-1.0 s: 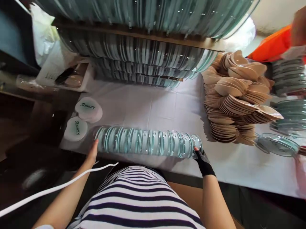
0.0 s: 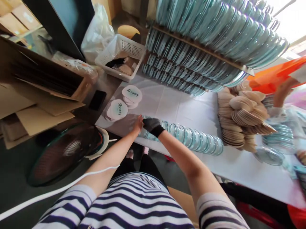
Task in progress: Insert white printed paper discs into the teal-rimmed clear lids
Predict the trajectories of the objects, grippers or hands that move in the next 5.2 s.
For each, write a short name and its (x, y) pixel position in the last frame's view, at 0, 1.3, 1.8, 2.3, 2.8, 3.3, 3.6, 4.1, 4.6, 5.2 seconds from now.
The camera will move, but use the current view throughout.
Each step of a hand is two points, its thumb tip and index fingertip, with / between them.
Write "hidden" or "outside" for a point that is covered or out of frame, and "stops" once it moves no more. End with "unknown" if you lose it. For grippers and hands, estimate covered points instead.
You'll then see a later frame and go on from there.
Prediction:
left hand: (141, 117)/(143, 114) (149, 123)/(150, 119) (148, 123)/(150, 119) (149, 124)/(151, 120) (158, 131)/(160, 124) (157, 131)/(159, 123) (166, 135)/(168, 125) (166, 135)/(169, 126) (168, 137)/(171, 126) (172, 139)/(173, 128)
right hand: (143, 125)/(143, 124) (151, 140)/(150, 139) unknown

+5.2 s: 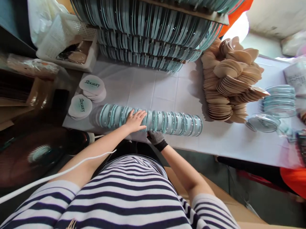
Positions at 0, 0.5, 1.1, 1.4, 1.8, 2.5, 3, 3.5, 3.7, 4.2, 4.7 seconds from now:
row of teal-rimmed clear lids: (150, 121) (147, 119) (145, 121) (146, 120) (145, 120) (143, 119) (142, 120) (141, 121) stops
left hand: (145, 126)/(147, 113) (153, 128)/(155, 115) (154, 128)/(156, 116) (158, 128)/(159, 115) (163, 127)/(164, 115) (172, 129)/(173, 116) (172, 128)/(173, 117) (182, 131)/(182, 117) (182, 131)/(182, 118) stops
right hand: (148, 134)/(148, 133) (161, 116)/(162, 115) (157, 134)/(156, 135) (165, 126)/(163, 126) (166, 118)/(164, 117) (178, 118)/(178, 117) (174, 132)/(171, 131) (185, 119)/(185, 118) (182, 119)/(182, 118) (182, 118)/(180, 117) (176, 141)/(173, 140)

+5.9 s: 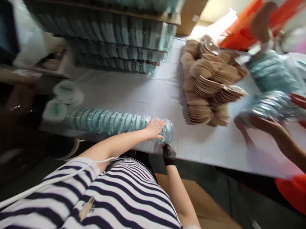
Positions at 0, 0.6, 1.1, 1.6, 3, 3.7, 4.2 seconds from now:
stack of white printed paper discs: (55, 110) (53, 109) (56, 107) (57, 108) (51, 114) (140, 137) (152, 126)
left hand: (164, 139)/(167, 124) (62, 112)/(59, 107) (65, 115)/(65, 108) (67, 116)/(65, 109) (52, 116)/(61, 108) (135, 130)/(140, 129) (149, 124)/(148, 123)
right hand: (164, 147)/(162, 147) (90, 108)/(95, 112) (67, 110)/(68, 110) (66, 109)/(68, 110) unknown

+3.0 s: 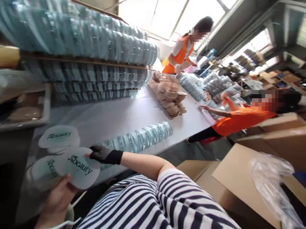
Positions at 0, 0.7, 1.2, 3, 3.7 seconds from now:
stack of white printed paper discs: (78, 167) (176, 133) (168, 126) (172, 118) (162, 118)
left hand: (74, 171)/(71, 160) (161, 134)/(158, 134) (159, 129)/(155, 130) (163, 121)/(162, 119) (153, 121)/(152, 119)

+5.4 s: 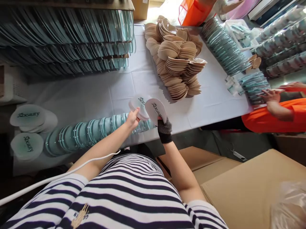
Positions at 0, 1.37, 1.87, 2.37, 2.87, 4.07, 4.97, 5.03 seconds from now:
stack of white printed paper discs: (141, 106) (138, 106) (124, 117) (126, 106) (125, 107) (118, 109) stops
white printed paper disc: hidden hidden (130, 113) (136, 129) (134, 126) hidden hidden hidden
left hand: (139, 107)/(138, 105) (134, 107)/(134, 104) (129, 116)/(129, 114) (122, 108)/(122, 104) (122, 108)/(122, 105) (112, 109)/(113, 106) stops
right hand: (157, 120)/(157, 117) (151, 112)/(152, 108) (136, 119)/(138, 113) (138, 140)/(139, 137) (135, 130)/(135, 131) (133, 147)/(133, 142) (125, 134)/(124, 133) (123, 133)/(122, 131)

